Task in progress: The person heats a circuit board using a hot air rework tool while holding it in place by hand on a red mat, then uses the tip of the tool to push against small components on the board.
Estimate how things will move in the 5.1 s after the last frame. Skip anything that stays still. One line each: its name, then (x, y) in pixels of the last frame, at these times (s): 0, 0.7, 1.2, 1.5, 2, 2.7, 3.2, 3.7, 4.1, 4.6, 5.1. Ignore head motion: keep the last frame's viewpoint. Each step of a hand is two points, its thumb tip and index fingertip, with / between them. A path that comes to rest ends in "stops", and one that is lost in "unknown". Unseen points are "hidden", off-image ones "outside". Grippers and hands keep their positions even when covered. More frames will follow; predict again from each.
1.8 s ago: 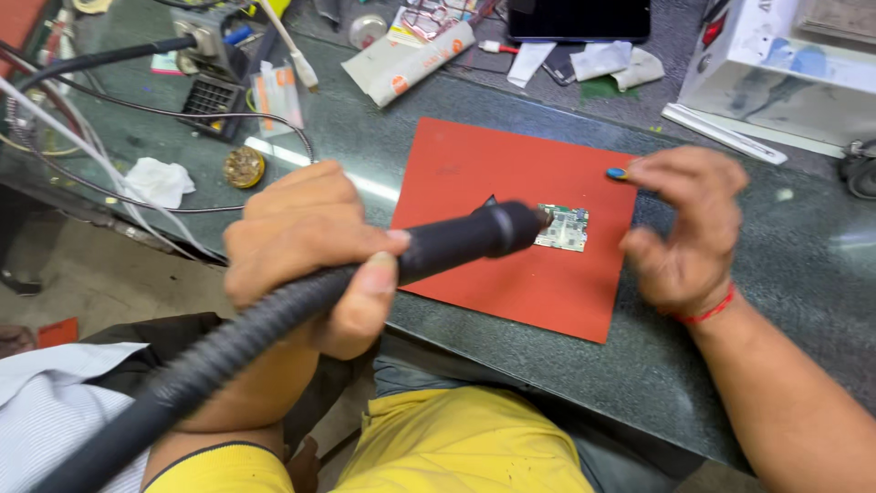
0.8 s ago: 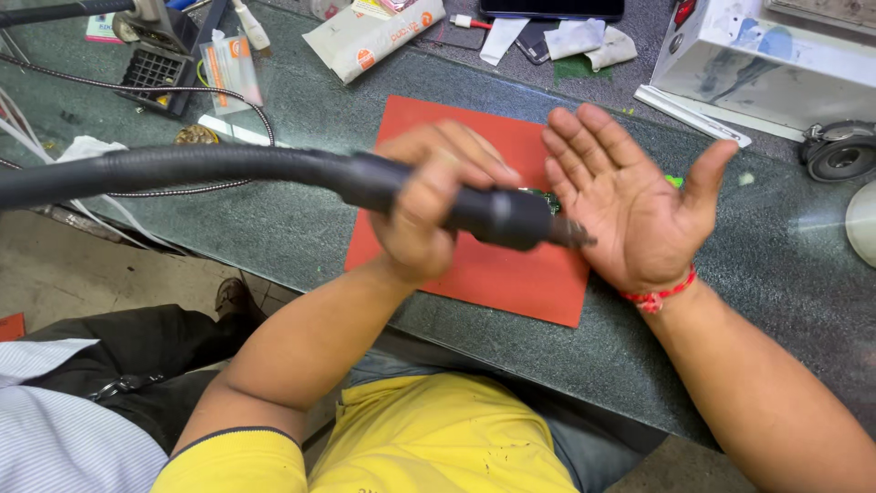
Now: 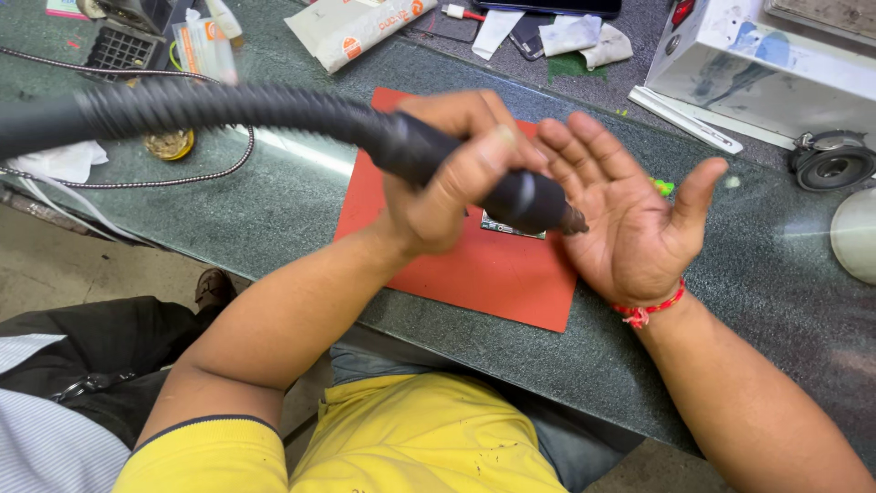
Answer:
black hot air gun with hose: (472, 171) (456, 145) (456, 142) (461, 142) (449, 138) (456, 138) (453, 142) (455, 147) (451, 141) (447, 139) (444, 136)
small green circuit board: (512, 223) (517, 203) (520, 202) (520, 201) (521, 197) (532, 208) (540, 208) (541, 210) (533, 209) stops
left hand: (503, 154)/(497, 179) (483, 114)/(477, 141) (484, 127)/(470, 157) (484, 121)/(476, 144) (477, 122)/(467, 150) (482, 116)/(469, 150) (478, 121)/(463, 151) (486, 130)/(467, 158) (477, 127)/(466, 149) (476, 122)/(468, 146) (470, 113)/(463, 145)
right hand: (742, 151)/(575, 123) (541, 244)/(549, 168) (540, 240)/(549, 170) (545, 236)/(548, 174) (552, 231)/(555, 172) (541, 246)/(542, 194) stops

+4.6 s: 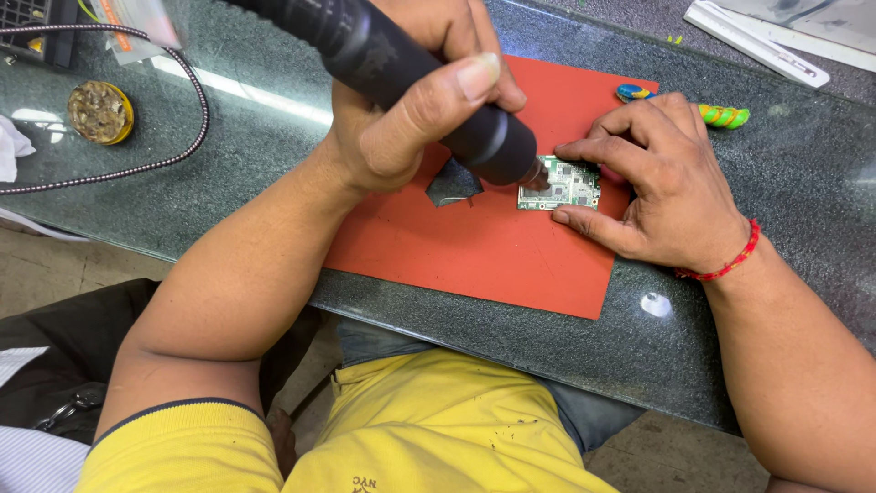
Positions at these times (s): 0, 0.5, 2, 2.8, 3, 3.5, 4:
left hand: (478, 66)/(468, 102) (469, 52)/(460, 99) (483, 101)/(468, 121) (482, 95)/(465, 119) (477, 73)/(462, 112) (471, 61)/(473, 96) (462, 55)/(462, 97)

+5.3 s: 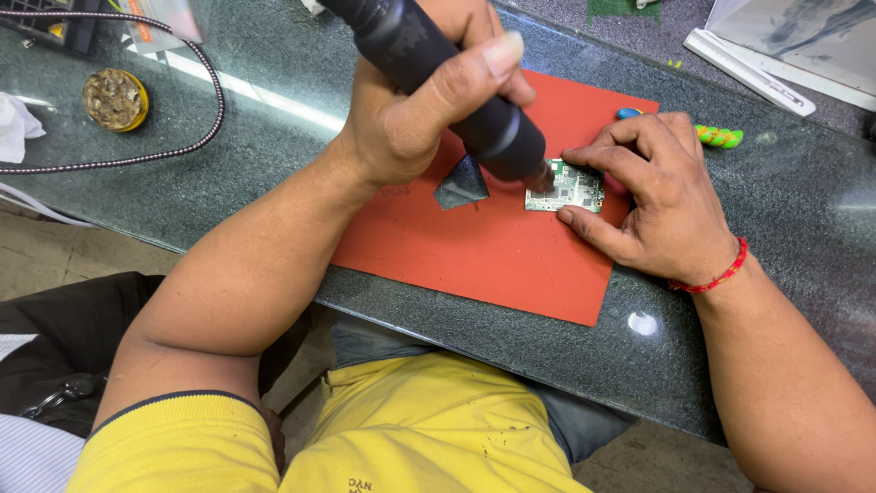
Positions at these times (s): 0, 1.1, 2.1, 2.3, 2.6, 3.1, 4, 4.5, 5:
black hot air gun with hose: (454, 90) (454, 102) (461, 105) (460, 99) (497, 128) (504, 175) (441, 79) (451, 80) (452, 81)
small green circuit board: (565, 186) (564, 187) (568, 186) (565, 180) (565, 180) (565, 180) (574, 165) stops
left hand: (492, 43)/(480, 88) (499, 70)/(488, 101) (508, 83)/(489, 115) (505, 63)/(491, 110) (545, 101)/(526, 132) (576, 233)/(612, 184) (510, 64)/(519, 89) (530, 97)/(511, 130) (531, 95)/(519, 118)
right hand: (565, 215)/(571, 161) (563, 216)/(570, 163) (566, 216)/(572, 159) (557, 237)/(595, 133) (529, 227)/(587, 138) (554, 230)/(582, 165) (575, 192)/(607, 105) (581, 189)/(602, 111) (584, 189)/(603, 120)

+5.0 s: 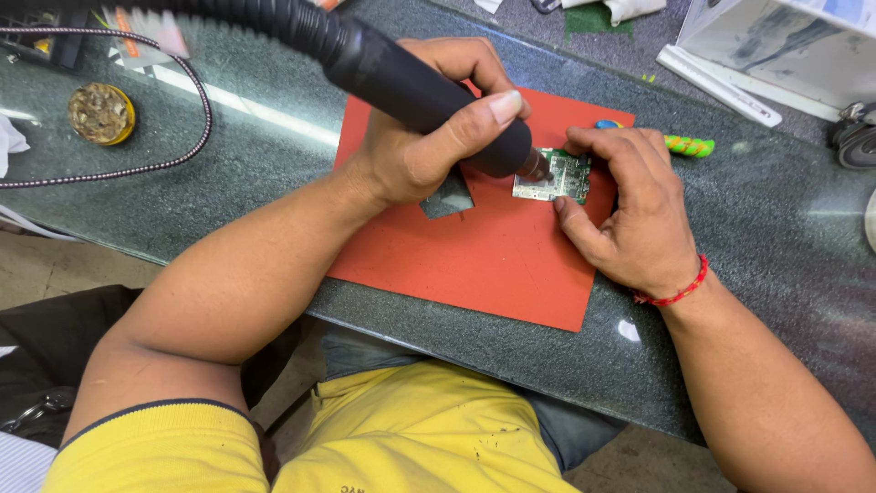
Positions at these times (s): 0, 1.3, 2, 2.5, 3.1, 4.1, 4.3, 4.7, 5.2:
left hand: (508, 116)/(498, 136) (499, 91)/(502, 115) (504, 112)/(494, 121) (490, 93)/(498, 101) (500, 105)/(496, 106) (504, 125)/(498, 134) (505, 117)/(505, 121) (506, 134)/(499, 152) (500, 125)/(489, 135)
right hand: (562, 201)/(577, 137) (563, 204)/(570, 148) (568, 197)/(572, 144) (544, 216)/(563, 146) (526, 294)/(535, 245) (550, 211)/(568, 140) (551, 212)/(567, 143) (553, 209)/(566, 143) (554, 204)/(572, 138)

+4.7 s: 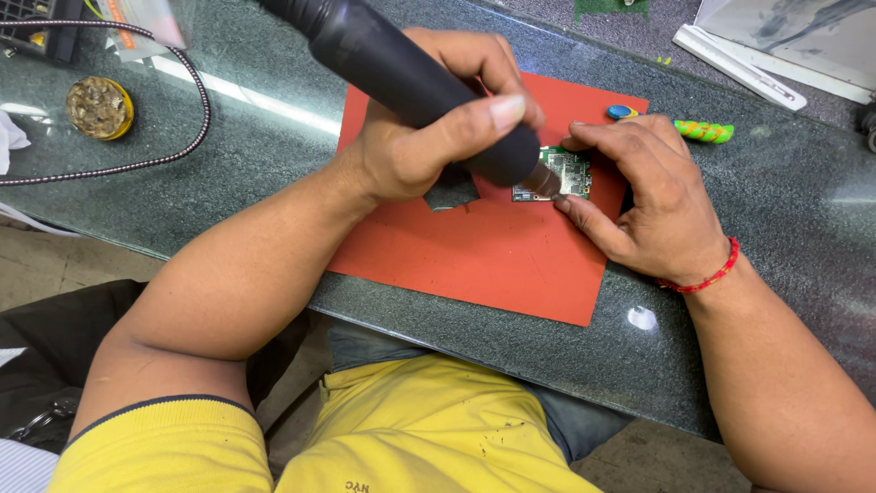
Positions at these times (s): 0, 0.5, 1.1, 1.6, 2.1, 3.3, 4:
left hand: (513, 122)/(506, 142) (506, 112)/(494, 123) (509, 138)/(502, 152) (505, 119)/(497, 123) (496, 88)/(510, 96) (510, 116)/(516, 130) (497, 114)/(491, 133)
right hand: (564, 200)/(577, 130) (565, 195)/(583, 125) (572, 205)/(574, 138) (573, 200)/(575, 134) (571, 198)/(576, 133) (568, 210)/(577, 150) (564, 206)/(567, 152)

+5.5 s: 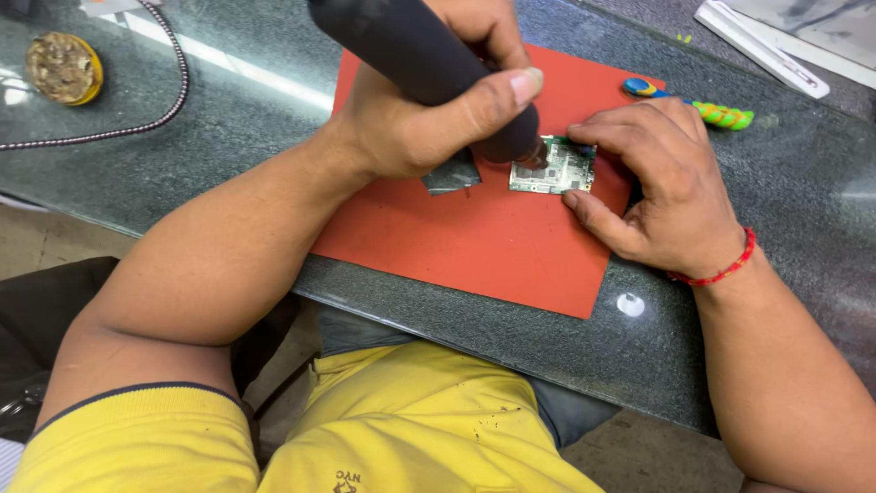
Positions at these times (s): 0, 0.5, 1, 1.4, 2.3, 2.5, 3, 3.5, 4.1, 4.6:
left hand: (526, 89)/(507, 107) (531, 87)/(509, 104) (531, 83)/(513, 92) (524, 88)/(506, 94) (529, 95)/(536, 95) (532, 90)/(526, 89) (524, 86)/(499, 106) (526, 78)/(529, 93) (525, 124)/(518, 138) (540, 90)/(522, 100)
right hand: (571, 193)/(578, 137) (545, 239)/(588, 144) (536, 236)/(579, 119) (541, 252)/(585, 176) (552, 205)/(578, 123) (555, 203)/(594, 125) (545, 204)/(577, 147) (548, 200)/(579, 144) (549, 207)/(576, 141) (549, 209)/(577, 142)

